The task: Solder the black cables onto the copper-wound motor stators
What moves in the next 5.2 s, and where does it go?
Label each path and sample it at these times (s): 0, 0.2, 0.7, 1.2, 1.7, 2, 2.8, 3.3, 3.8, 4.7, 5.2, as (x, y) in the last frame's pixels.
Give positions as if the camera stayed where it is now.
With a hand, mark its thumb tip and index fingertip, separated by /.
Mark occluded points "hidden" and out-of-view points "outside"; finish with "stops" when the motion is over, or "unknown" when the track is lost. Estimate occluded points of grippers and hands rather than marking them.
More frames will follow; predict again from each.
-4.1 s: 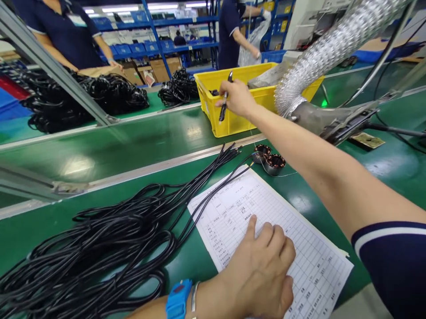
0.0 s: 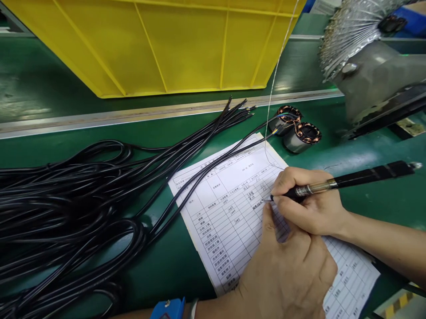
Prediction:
black pen: (339, 183) (340, 182) (340, 183) (343, 180) (341, 181) (341, 182) (341, 181) (342, 180) (342, 180) (344, 182) (347, 177)
left hand: (321, 274)/(311, 247) (324, 267)/(312, 246) (326, 269)/(314, 246) (323, 266)/(313, 243) (320, 268)/(312, 244) (315, 268)/(312, 245) (315, 271)/(311, 245) (316, 269)/(311, 243) (309, 270)/(311, 245) (319, 267)/(312, 243) (321, 269)/(313, 243)
right hand: (280, 195)/(283, 201) (279, 196)/(284, 201) (280, 196)/(284, 201) (281, 195)/(286, 200) (281, 195)/(286, 199) (281, 196)/(286, 200) (280, 193)/(288, 199) (281, 194)/(289, 200) (283, 194)/(292, 199) (283, 194)/(293, 199) (283, 192)/(290, 196)

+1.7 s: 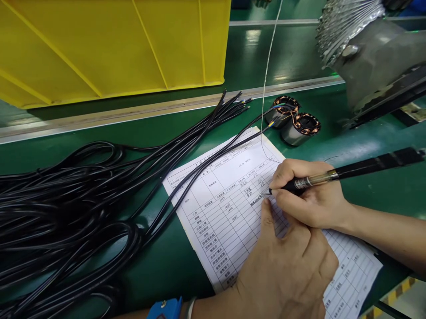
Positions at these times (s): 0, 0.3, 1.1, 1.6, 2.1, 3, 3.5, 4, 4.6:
black pen: (341, 173) (341, 174) (341, 173) (342, 172) (342, 172) (345, 174) (348, 169) (344, 160) (345, 164)
left hand: (320, 263)/(313, 238) (316, 263)/(312, 239) (316, 265)/(311, 239) (316, 263)/(312, 238) (310, 265)/(312, 239) (320, 262)/(313, 237) (321, 264)/(314, 237) (322, 269)/(313, 234) (329, 282)/(316, 232)
right hand: (279, 190)/(284, 195) (279, 191)/(284, 196) (278, 189)/(286, 194) (279, 189)/(287, 195) (280, 189)/(289, 194) (281, 189)/(291, 194) (280, 187)/(288, 191) (286, 177)/(288, 179) (288, 186)/(291, 188)

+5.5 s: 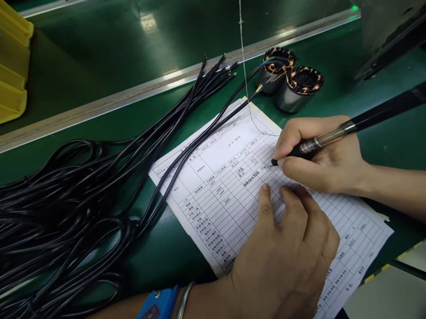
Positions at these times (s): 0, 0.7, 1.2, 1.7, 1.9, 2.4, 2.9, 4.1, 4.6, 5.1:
black pen: (347, 128) (360, 99) (369, 124) (346, 175) (336, 197) (327, 197) (333, 199) (327, 220) (334, 215) (362, 184)
printed paper form: (261, 201) (268, 204) (270, 208) (271, 206) (270, 206) (264, 206) (264, 204) (261, 199) stops
left hand: (326, 256)/(319, 207) (324, 264)/(319, 219) (334, 303)/(317, 240) outside/(341, 286) outside/(339, 286) (319, 318)/(306, 264) (317, 314)/(303, 256) (325, 305)/(315, 253) (326, 307)/(315, 252) (330, 314)/(312, 250)
right hand: (283, 160)/(290, 163) (287, 143)/(292, 143) (289, 153)/(299, 159) unknown

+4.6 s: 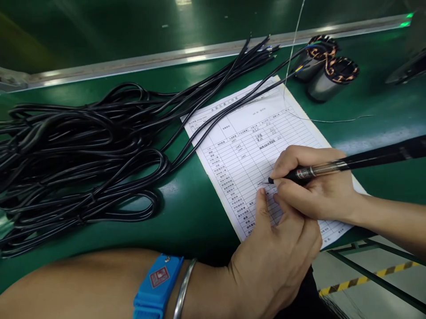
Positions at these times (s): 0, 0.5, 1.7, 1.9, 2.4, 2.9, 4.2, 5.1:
black pen: (343, 164) (372, 140) (361, 155) (360, 155) (363, 155) (380, 145) stops
left hand: (312, 250)/(311, 216) (315, 252)/(309, 212) (321, 237)/(323, 212) (321, 236)/(323, 212) (321, 239)/(322, 213) (320, 241)/(326, 211) stops
right hand: (281, 179)/(285, 185) (299, 157)/(307, 161) (298, 167)/(301, 172) (300, 168)/(303, 173) (301, 170)/(307, 174) (304, 164)/(311, 168) (305, 166)/(317, 170) (304, 167)/(317, 171)

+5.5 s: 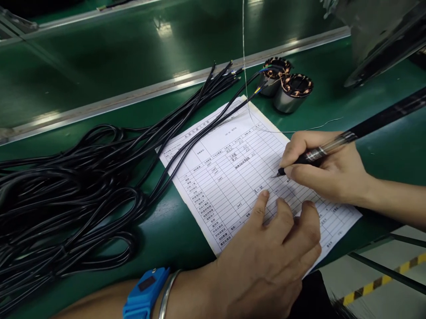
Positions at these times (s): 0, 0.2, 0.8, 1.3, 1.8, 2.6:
black pen: (346, 138) (345, 147) (341, 152) (346, 152) (363, 140) (283, 186)
printed paper form: (252, 186) (249, 184) (249, 183) (248, 185) (250, 185) (236, 221)
left hand: (306, 265)/(311, 226) (308, 263)/(315, 221) (309, 265)/(314, 224) (307, 265)/(309, 227) (305, 267)/(306, 227) (211, 182)/(187, 158)
right hand: (283, 169)/(293, 172) (284, 170)/(295, 173) (291, 173)/(298, 178) (291, 172)/(301, 177) (292, 163)/(301, 169) (270, 190)/(264, 183)

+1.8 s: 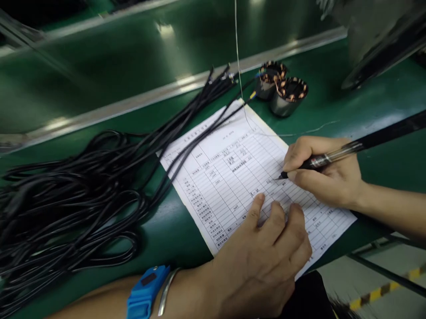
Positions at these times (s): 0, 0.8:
black pen: (351, 148) (279, 189)
printed paper form: (248, 188) (233, 222)
left hand: (298, 267)/(301, 229) (209, 186)/(186, 162)
right hand: (286, 168)/(294, 174) (267, 193)/(260, 187)

